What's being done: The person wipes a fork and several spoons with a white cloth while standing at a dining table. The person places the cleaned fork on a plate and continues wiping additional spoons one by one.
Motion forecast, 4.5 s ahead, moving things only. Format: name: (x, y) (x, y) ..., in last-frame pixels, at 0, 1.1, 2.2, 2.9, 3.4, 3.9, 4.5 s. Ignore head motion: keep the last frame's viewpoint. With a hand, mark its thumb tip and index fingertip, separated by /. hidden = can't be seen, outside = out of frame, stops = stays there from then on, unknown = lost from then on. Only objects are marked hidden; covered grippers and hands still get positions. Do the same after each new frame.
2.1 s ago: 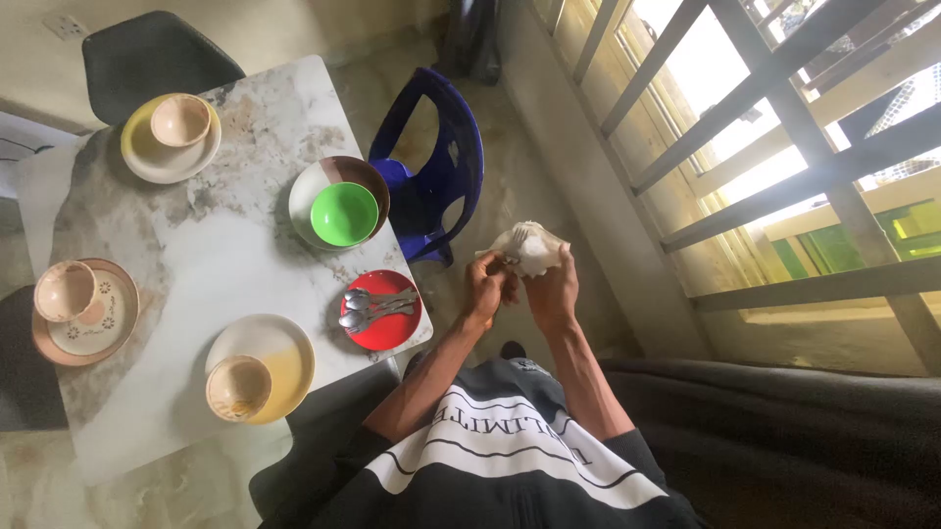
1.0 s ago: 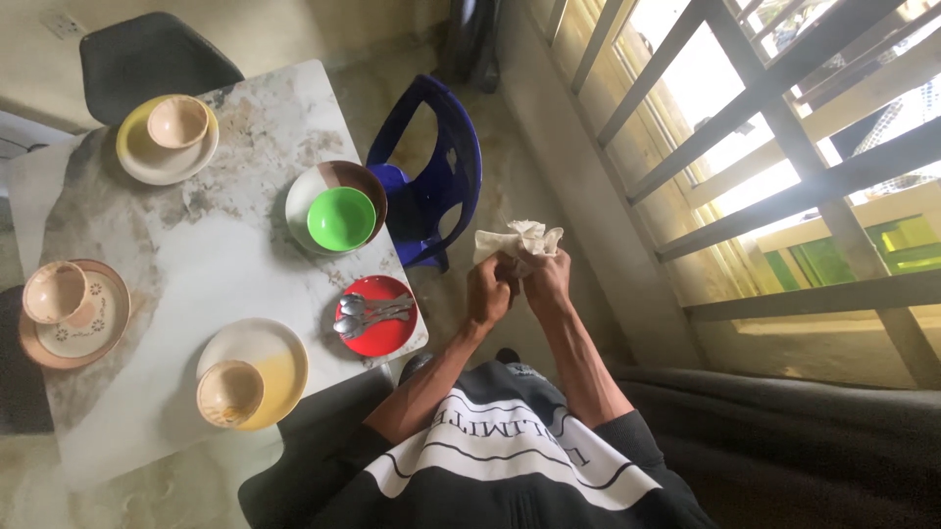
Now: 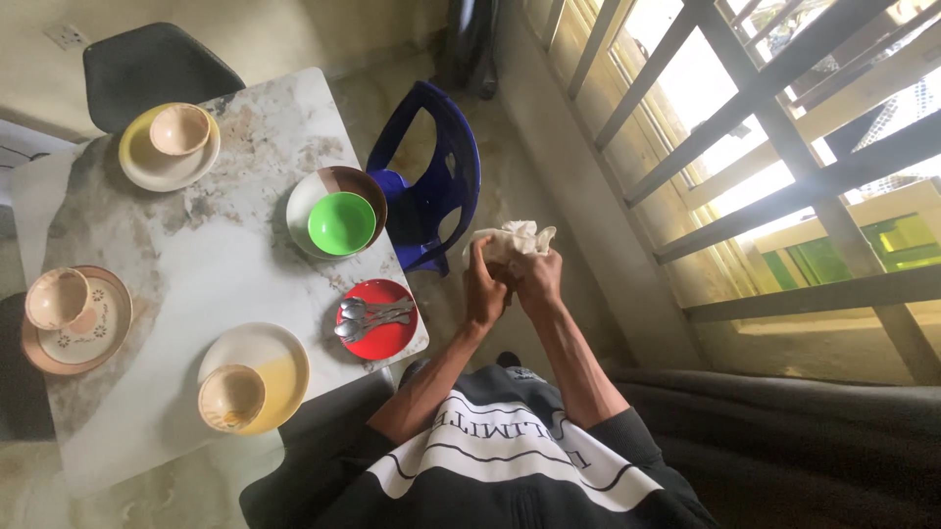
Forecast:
white cloth: (516, 241) (571, 226) (528, 243) (531, 248) (535, 247) (549, 241) (571, 245)
metal fork: hidden (509, 269) hidden hidden hidden hidden (518, 251)
left hand: (507, 269)/(492, 236) (506, 278)/(498, 231) (507, 262)/(505, 220) (511, 268)/(512, 225) (519, 266)/(511, 221) (518, 272)/(529, 230) (505, 255)/(515, 248)
right hand: (515, 248)/(513, 239) (559, 224)/(561, 219) (523, 251)/(521, 234) (522, 263)/(520, 242) (523, 254)/(524, 239) (546, 241)/(549, 229) (569, 246)/(569, 236)

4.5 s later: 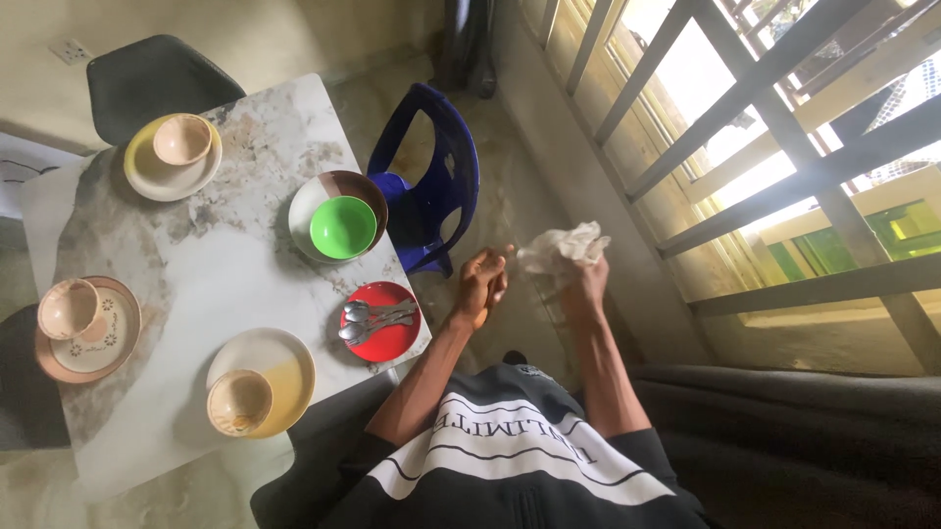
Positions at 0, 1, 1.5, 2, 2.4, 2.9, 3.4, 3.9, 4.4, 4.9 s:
white cloth: (568, 247) (501, 277) (499, 278) (494, 274) (488, 285) (514, 273) (504, 275) (497, 288) (518, 289) (516, 266)
metal fork: (515, 254) (484, 248) (474, 241) (472, 239) (464, 240) (493, 246) (484, 237) (463, 238) (470, 246) (492, 257)
left hand: (502, 259)/(512, 252) (492, 245)/(504, 226) (482, 237)/(494, 217) (478, 234)/(491, 250) (462, 220)/(472, 237) (500, 245)/(513, 258) (488, 237)/(499, 245) (463, 228)/(478, 234) (464, 227)/(478, 235) (492, 246)/(505, 258)
right hand: (566, 247)/(565, 238) (498, 285)/(499, 289) (499, 279)/(498, 284) (493, 278)/(491, 283) (489, 286)/(490, 291) (503, 274)/(500, 277) (503, 280)/(502, 287) (498, 287)/(503, 293) (524, 284)/(523, 279) (519, 293)/(508, 267)

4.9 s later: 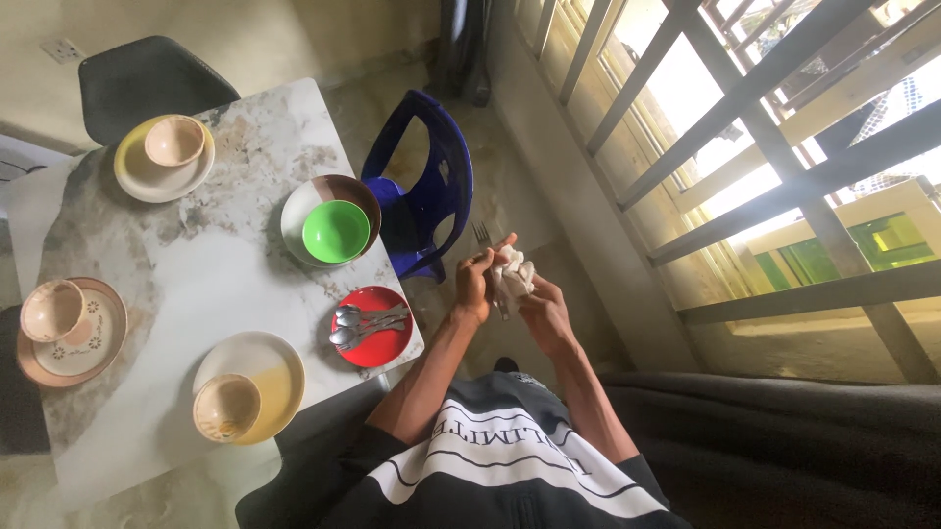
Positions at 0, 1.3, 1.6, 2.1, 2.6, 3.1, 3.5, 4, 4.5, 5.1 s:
white cloth: (513, 270) (506, 274) (506, 297) (509, 261) (512, 264) (525, 255) (556, 252) (522, 264) (532, 244) (536, 238)
metal fork: (490, 262) (466, 245) (454, 241) hidden hidden hidden (518, 271) (529, 244) (526, 245) (517, 265)
left hand: (490, 251)/(502, 262) (467, 239)/(474, 245) (444, 218)/(461, 219) (497, 271)/(509, 265) (501, 280)/(516, 270) (505, 287)/(525, 274) (501, 291)/(524, 271) (517, 262)/(519, 262) (504, 264)/(519, 251) (508, 271)/(521, 261)
right hand: (516, 297)/(506, 272) (493, 288)/(496, 289) (507, 298)/(502, 290) (523, 273)/(514, 258) (530, 268)/(518, 255) (537, 265)/(530, 250) (564, 255)/(573, 245) (525, 268)/(524, 257) (537, 249)/(541, 239) (538, 244)/(548, 235)

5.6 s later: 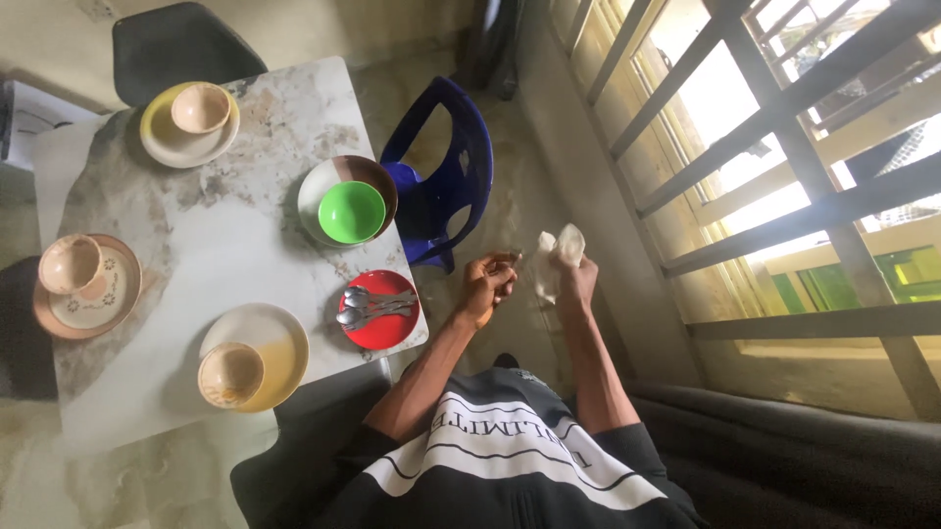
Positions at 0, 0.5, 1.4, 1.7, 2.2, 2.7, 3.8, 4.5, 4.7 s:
white cloth: (559, 256) (505, 325) (407, 370) (372, 381) (335, 376) (323, 366) (332, 368) (390, 343) (411, 333)
metal fork: (510, 260) (447, 264) (370, 310) (333, 343) (269, 337) (266, 331) (260, 328) (272, 331) (272, 331)
left hand: (511, 271)/(517, 258) (473, 262)/(484, 253) (375, 324)/(386, 319) (349, 359)/(356, 353) (304, 365)/(301, 355) (297, 359)/(296, 353) (296, 369)/(294, 364) (373, 338)/(378, 335) (394, 323)/(399, 320)
right hand: (554, 254)/(553, 248) (497, 290)/(494, 301) (390, 354)/(388, 353) (354, 364)/(352, 362) (305, 367)/(309, 360) (301, 362)/(300, 352) (306, 353)/(301, 350) (377, 327)/(375, 323) (401, 309)/(399, 309)

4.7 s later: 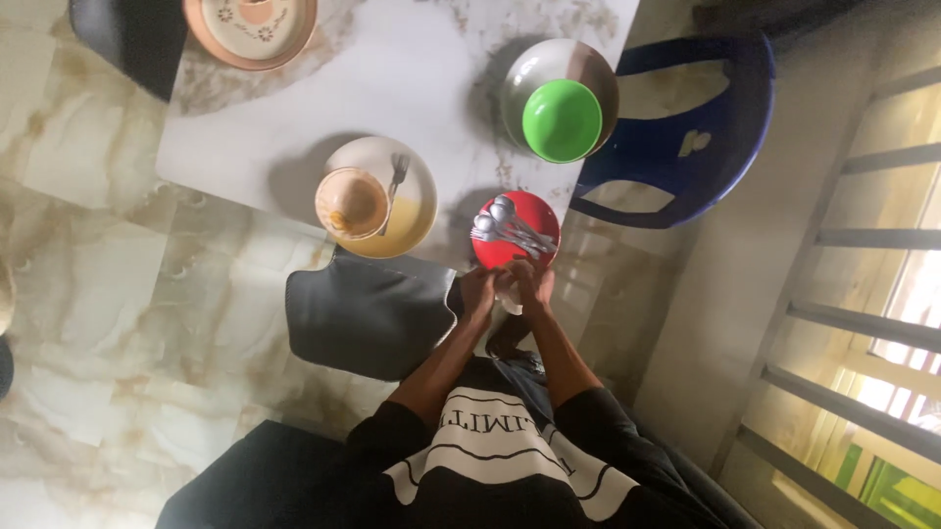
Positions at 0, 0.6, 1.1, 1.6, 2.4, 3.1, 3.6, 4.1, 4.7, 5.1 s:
white cloth: (510, 294) (543, 286) (545, 281) (546, 287) (666, 348) (724, 344) (718, 335) (741, 325) (739, 362) (688, 358)
metal spoon: hidden (516, 226) (512, 231) (554, 222) (607, 322) (665, 399) (653, 383) (670, 371) (658, 364) (631, 382)
left hand: (498, 269)/(503, 268) (524, 246)/(534, 243) (522, 249)/(532, 248) (533, 238)/(541, 239) (605, 326)/(618, 301) (660, 382)/(689, 382) (655, 370)/(679, 368) (657, 371)/(688, 356) (643, 360)/(672, 357) (645, 358)/(659, 373)
right hand: (518, 265)/(513, 261) (541, 240)/(545, 236) (537, 237)/(540, 232) (555, 255)/(553, 254) (667, 360)/(691, 329) (706, 366)/(722, 367) (705, 359)/(723, 364) (728, 346)/(741, 360) (723, 362)/(738, 357) (679, 367)/(702, 359)

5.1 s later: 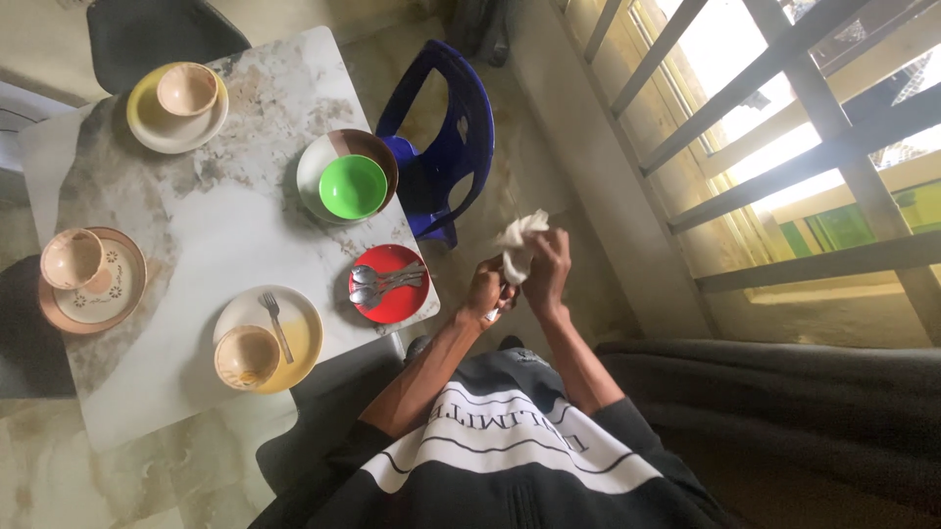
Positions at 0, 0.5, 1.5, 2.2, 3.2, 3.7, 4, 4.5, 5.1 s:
white cloth: (519, 242) (512, 250) (535, 246) (529, 237) (522, 234) (581, 217) (556, 241) (528, 239) (529, 232)
metal spoon: (500, 288) (497, 294) (507, 290) (505, 284) (500, 284) (512, 256) (514, 264) (502, 282) (504, 274)
left hand: (507, 267)/(520, 268) (502, 271)/(512, 270) (514, 275)/(525, 265) (513, 267)/(521, 267) (508, 257)/(519, 265) (513, 259)/(533, 239) (517, 258)/(532, 240) (511, 255)/(519, 266) (517, 252)/(517, 263)
right hand: (523, 253)/(524, 235) (523, 256)/(518, 240) (543, 253)/(543, 233) (529, 241)/(533, 227) (522, 235)/(526, 221) (583, 217)/(591, 210) (551, 247)/(560, 235) (529, 242)/(535, 232) (535, 231)/(536, 228)

